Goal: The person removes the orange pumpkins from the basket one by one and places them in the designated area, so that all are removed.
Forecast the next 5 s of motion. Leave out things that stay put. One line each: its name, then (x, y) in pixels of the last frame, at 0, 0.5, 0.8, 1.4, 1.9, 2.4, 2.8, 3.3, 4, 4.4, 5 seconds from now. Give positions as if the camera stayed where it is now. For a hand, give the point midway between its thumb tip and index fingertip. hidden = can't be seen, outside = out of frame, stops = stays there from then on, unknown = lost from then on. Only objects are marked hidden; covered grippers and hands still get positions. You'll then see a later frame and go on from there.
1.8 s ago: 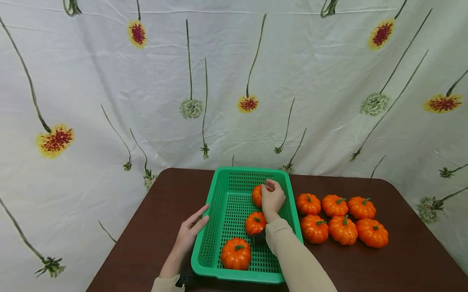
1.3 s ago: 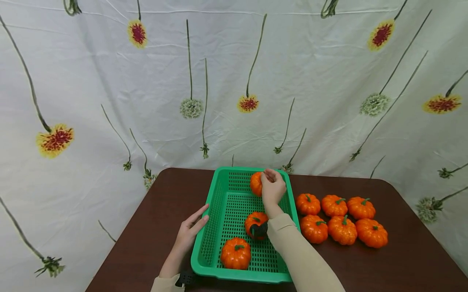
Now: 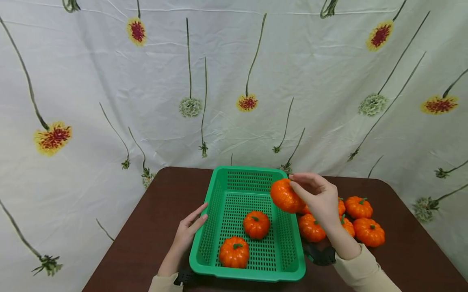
small orange pumpkin: (287, 195) (311, 219) (323, 234) (322, 247) (321, 252) (319, 255) stops
right hand: (282, 180) (307, 203) (313, 215) (309, 228) (307, 232) (304, 237) (303, 237) (301, 226) (270, 215) (256, 226) (234, 231)

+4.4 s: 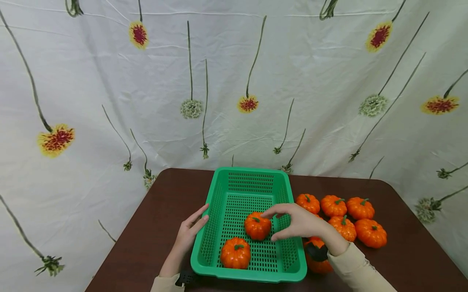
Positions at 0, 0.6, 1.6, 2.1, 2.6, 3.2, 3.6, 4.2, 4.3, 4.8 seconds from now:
small orange pumpkin: (235, 254) (235, 254) (235, 254) (235, 254) (235, 254) (238, 254) (240, 253) (243, 238) (247, 235) (272, 227)
right hand: (257, 226) (235, 232) (225, 240) (225, 243) (226, 246) (229, 246) (231, 245) (238, 229) (241, 226) (268, 218)

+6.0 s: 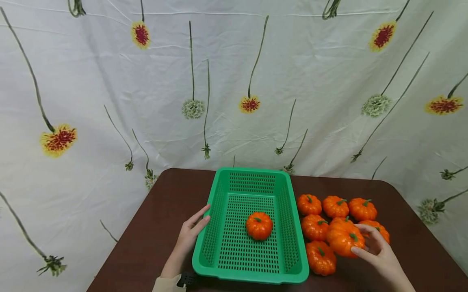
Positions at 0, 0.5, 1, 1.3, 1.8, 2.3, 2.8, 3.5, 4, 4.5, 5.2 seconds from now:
small orange pumpkin: (345, 238) (355, 251) (355, 256) stops
right hand: (342, 234) (351, 243) (351, 249) (349, 251) (355, 245) (350, 217) (321, 189) (268, 185) (257, 190) (249, 195) (246, 202)

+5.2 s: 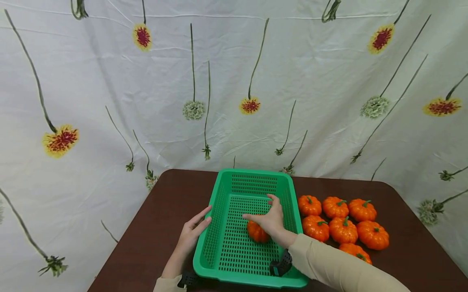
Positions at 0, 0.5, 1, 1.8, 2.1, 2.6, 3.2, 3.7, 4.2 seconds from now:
small orange pumpkin: (258, 230) (255, 231) (253, 224) (258, 203) (268, 196) (298, 193) (340, 198) (367, 213) (387, 238)
right hand: (247, 203) (241, 215) (240, 213) (246, 192) (256, 185) (285, 180) (329, 183) (355, 199) (375, 221)

